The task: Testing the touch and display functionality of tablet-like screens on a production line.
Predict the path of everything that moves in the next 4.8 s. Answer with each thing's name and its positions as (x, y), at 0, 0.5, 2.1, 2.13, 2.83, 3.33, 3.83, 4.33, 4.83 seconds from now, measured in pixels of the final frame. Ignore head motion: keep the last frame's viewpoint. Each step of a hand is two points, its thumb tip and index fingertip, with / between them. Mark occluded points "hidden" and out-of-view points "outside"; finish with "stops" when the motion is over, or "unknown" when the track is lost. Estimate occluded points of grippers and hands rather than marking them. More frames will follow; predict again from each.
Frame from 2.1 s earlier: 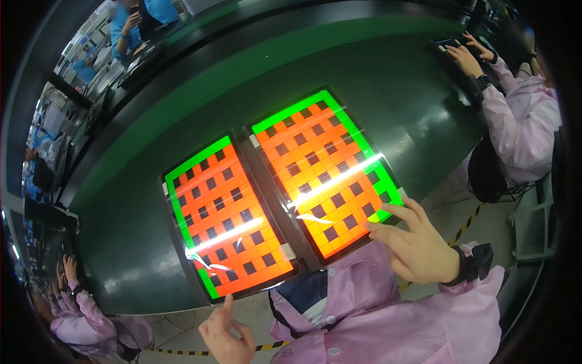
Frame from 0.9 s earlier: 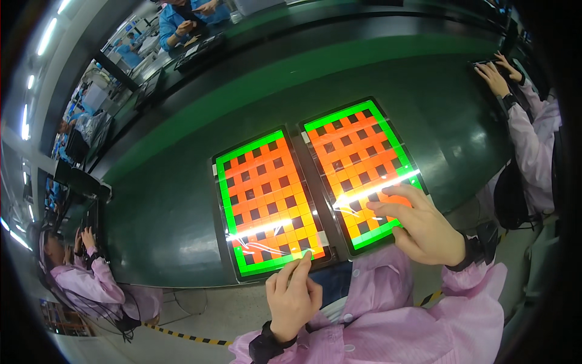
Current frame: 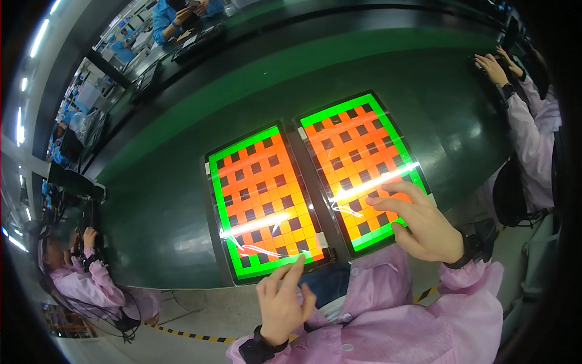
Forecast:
left hand: (299, 289)/(299, 262) (266, 177)/(265, 144) (221, 211)/(226, 194) (221, 208)/(226, 186) (256, 181)/(263, 156) (252, 206)/(258, 178) (251, 224)/(253, 197) (245, 241)/(246, 217) (242, 262)/(242, 239)
right hand: (399, 226)/(379, 205) (336, 149)/(315, 127) (390, 161)/(380, 148) (396, 153)/(386, 140) (343, 150)/(338, 136) (356, 169)/(340, 149) (377, 173)/(362, 151) (389, 192)/(379, 172) (395, 216)/(384, 196)

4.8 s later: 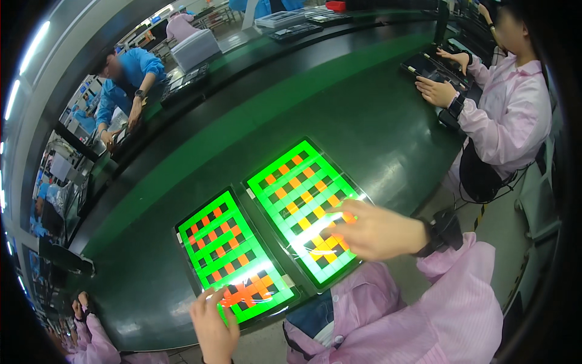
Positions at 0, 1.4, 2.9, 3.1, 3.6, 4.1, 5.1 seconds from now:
left hand: (226, 311)/(221, 293) (211, 304)/(207, 281) (256, 323)/(256, 292) (257, 338)/(257, 310) (226, 272)/(224, 244) (255, 313)/(264, 289) (222, 291)/(203, 264)
right hand: (348, 244)/(332, 230) (318, 227)/(299, 210) (322, 167)/(304, 155) (324, 179)/(306, 167) (365, 227)/(343, 212) (367, 237)/(345, 223) (389, 269)/(372, 266)

